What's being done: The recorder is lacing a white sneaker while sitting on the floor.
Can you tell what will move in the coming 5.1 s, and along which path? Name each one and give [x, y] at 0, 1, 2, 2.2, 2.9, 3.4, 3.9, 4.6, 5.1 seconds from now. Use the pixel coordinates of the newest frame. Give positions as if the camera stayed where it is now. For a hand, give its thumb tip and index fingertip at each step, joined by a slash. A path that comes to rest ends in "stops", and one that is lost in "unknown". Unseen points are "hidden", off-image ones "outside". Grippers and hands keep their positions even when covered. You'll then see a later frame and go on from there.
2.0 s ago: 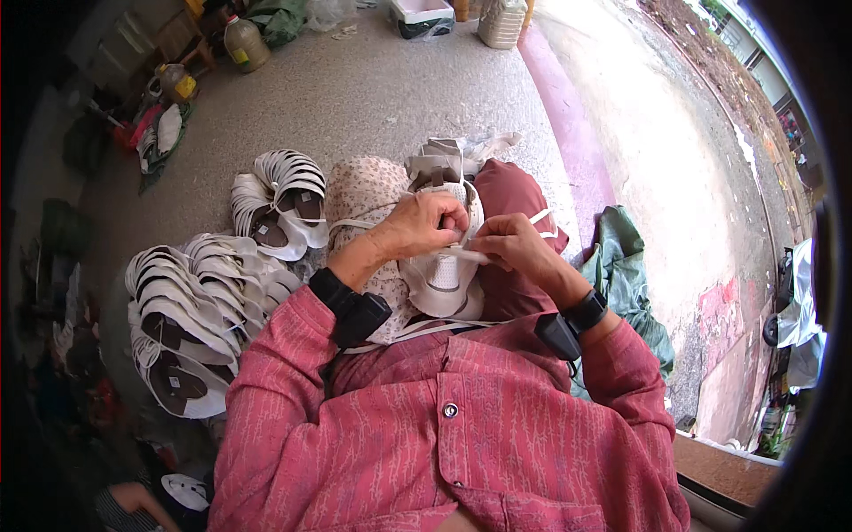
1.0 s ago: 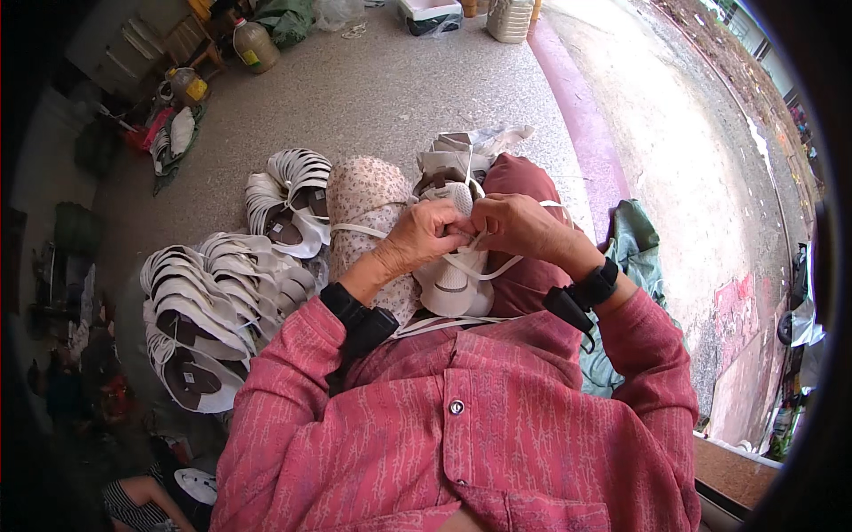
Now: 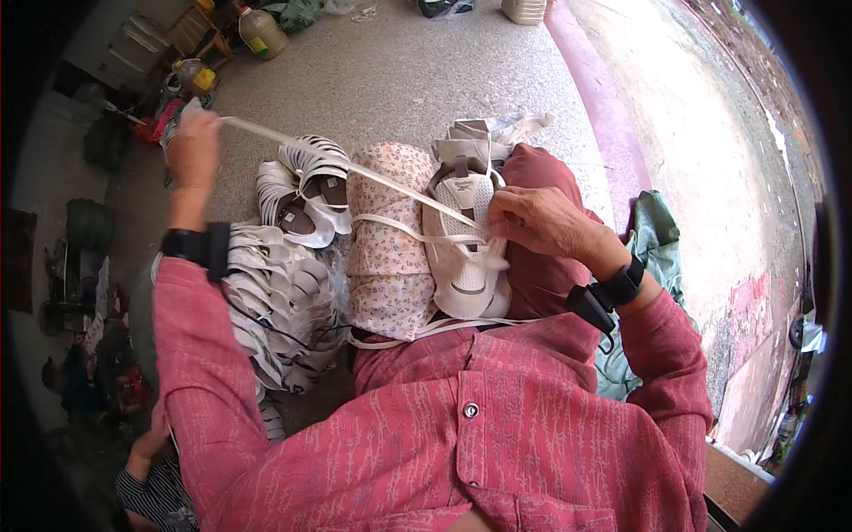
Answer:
white shoelace: [453, 221] [446, 234] [474, 236] [459, 232] [443, 244] [448, 242] [452, 246] [447, 252] [468, 241]
left hand: [213, 121]/[212, 121] [418, 260]/[435, 232] [259, 183]/[282, 181] [161, 209]/[171, 202] [323, 221]/[338, 226] [444, 244]/[434, 247] [438, 247]/[432, 228] [439, 241]/[440, 221] [445, 245]/[441, 229]
right hand: [498, 234]/[503, 219] [473, 206]/[478, 207] [640, 245]/[641, 241] [546, 223]/[544, 214] [460, 244]/[461, 244] [451, 249]/[461, 248] [451, 250]/[461, 252] [461, 249]/[463, 253] [494, 179]/[495, 177]

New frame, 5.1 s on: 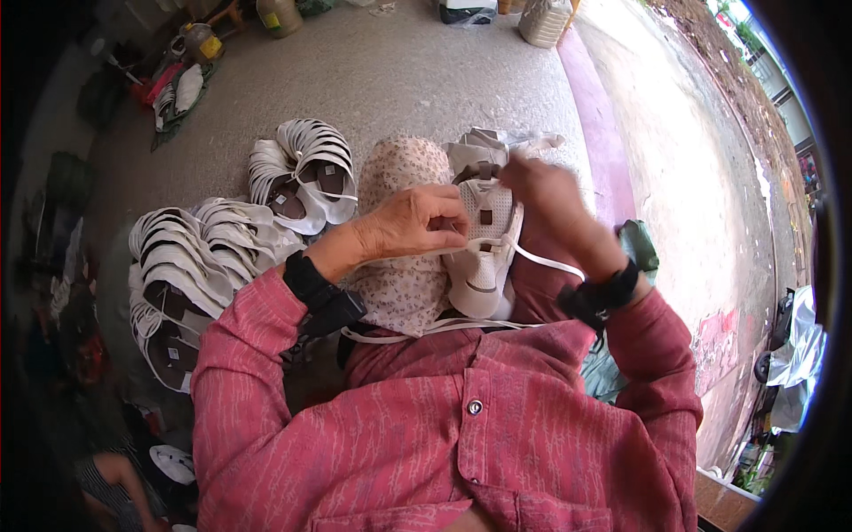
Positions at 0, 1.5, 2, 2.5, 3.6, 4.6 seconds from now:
white sneaker upper: [482, 242] [502, 245] [502, 245] [502, 245] [482, 249] [473, 250]
white shoelace: [482, 243] [498, 229] [520, 242] [542, 241] [501, 236] [504, 242]
left hand: [460, 245]/[458, 228] [456, 153]/[472, 157] [505, 175]/[497, 173] [487, 140]/[486, 172] [499, 225]/[499, 216] [502, 233]/[503, 222]
right hand: [512, 188]/[514, 186] [728, 218]/[726, 205] unknown

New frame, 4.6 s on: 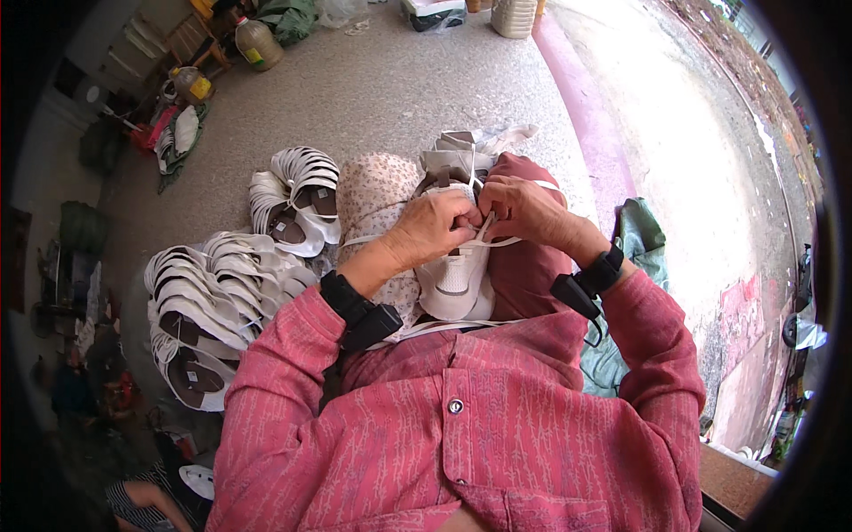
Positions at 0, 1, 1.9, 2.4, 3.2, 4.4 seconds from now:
white sneaker upper: [451, 253] [454, 246] [468, 237] [461, 241] stops
white shoelace: [475, 241] [437, 232] [432, 240] [427, 243] [426, 251] [464, 234]
left hand: [471, 232]/[472, 222] [373, 255]/[380, 262] [187, 266]/[193, 251] [389, 224]/[395, 226] [418, 237]/[413, 238] [441, 256]/[429, 238]
right hand: [490, 239]/[490, 215] [483, 213]/[480, 201] [635, 225]/[635, 220] [445, 232]/[446, 242] [430, 240]/[436, 249] [513, 161]/[508, 160]

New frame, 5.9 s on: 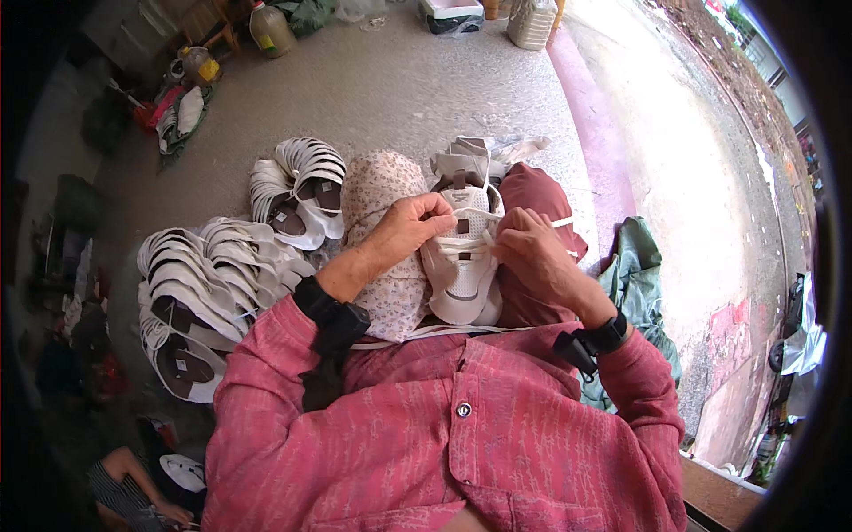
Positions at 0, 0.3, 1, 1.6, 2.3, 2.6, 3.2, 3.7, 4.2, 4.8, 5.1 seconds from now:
white shoelace: [469, 239] [468, 239] [495, 231] [465, 239] [452, 241] [449, 225] [454, 235] [431, 232] [452, 227] [457, 239] [459, 238]
left hand: [454, 222]/[451, 226] [456, 224]/[454, 230] [451, 227]/[447, 232] [150, 192]/[154, 204] [411, 218]/[422, 223] [450, 229]/[443, 218] [430, 216]/[424, 214] [233, 247]/[228, 249] [442, 221]/[447, 214] [446, 229]/[440, 226] [455, 223]/[453, 220]
right hand: [498, 254]/[501, 254] [499, 224]/[487, 230] [724, 223]/[716, 201] [560, 217]/[556, 216] [481, 230]/[480, 230] [478, 229]/[475, 223] [484, 210]/[484, 202] [497, 191]/[491, 184] [462, 215]/[466, 198] [468, 200]/[458, 200] [468, 201]/[458, 200]

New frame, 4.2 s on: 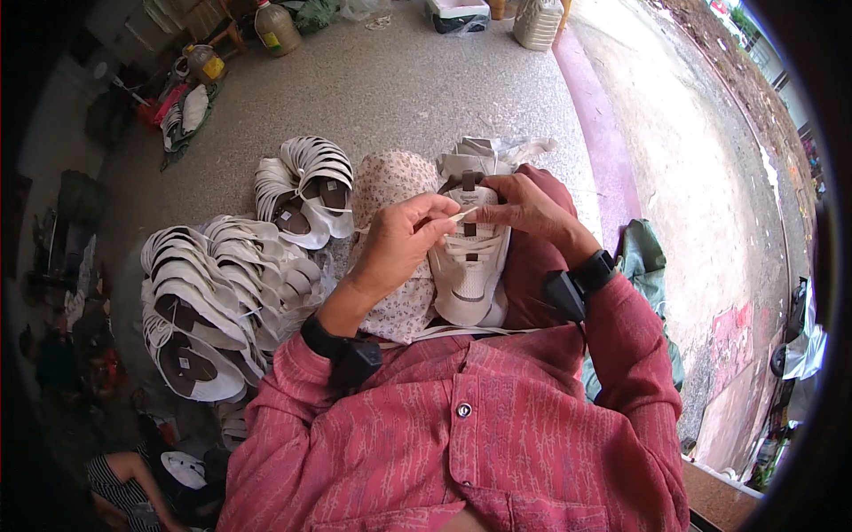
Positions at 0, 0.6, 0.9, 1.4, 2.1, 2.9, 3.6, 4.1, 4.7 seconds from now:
white shoelace: [462, 229] [466, 240] [468, 239] [471, 240] [475, 241] [487, 228] [491, 233] [493, 236] [486, 230]
left hand: [452, 222]/[457, 215] [456, 230]/[449, 227] [465, 225]/[462, 221] [460, 221]/[460, 207] [466, 225]/[470, 195] [474, 195]/[480, 172] [488, 221]/[492, 214] [487, 223]/[489, 215] [478, 225]/[478, 220]
right hand: [472, 217]/[475, 200] [478, 202]/[468, 201] [478, 202]/[467, 201] [489, 220]/[468, 199] [517, 214]/[514, 217] [607, 192]/[599, 185] [516, 237]/[517, 240] [512, 227]/[511, 230] [499, 230]/[489, 207]

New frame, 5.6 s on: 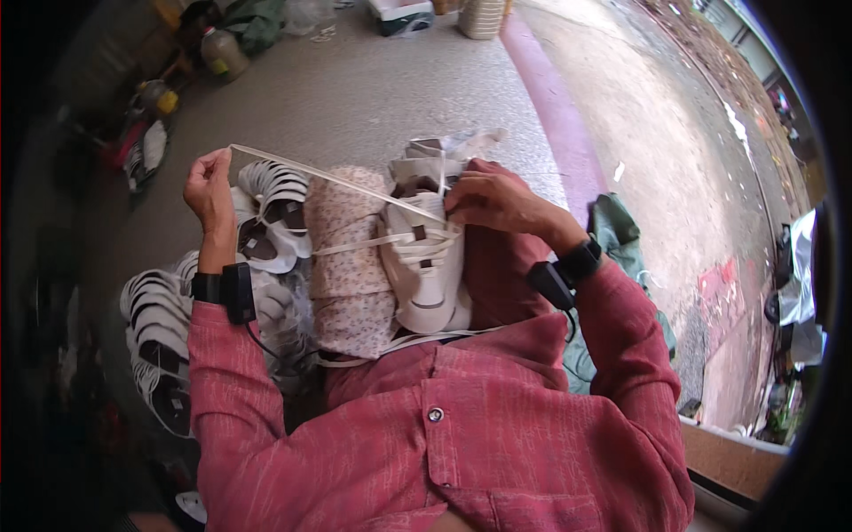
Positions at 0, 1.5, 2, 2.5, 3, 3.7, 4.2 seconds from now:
white shoelace: [423, 223] [403, 238] [426, 236] [401, 238] [408, 249] [404, 267] [410, 252]
left hand: [221, 151]/[223, 152] [199, 257]/[210, 242] [356, 229]/[357, 229] [384, 242]/[383, 241] [388, 234]/[384, 238] [383, 247]/[400, 225] [396, 246]/[394, 232]
right hand: [459, 221]/[450, 210] [440, 197]/[443, 195] [641, 175]/[635, 173] [417, 232]/[415, 231] [410, 248]/[407, 252] [425, 219]/[424, 211] [432, 195]/[431, 191]

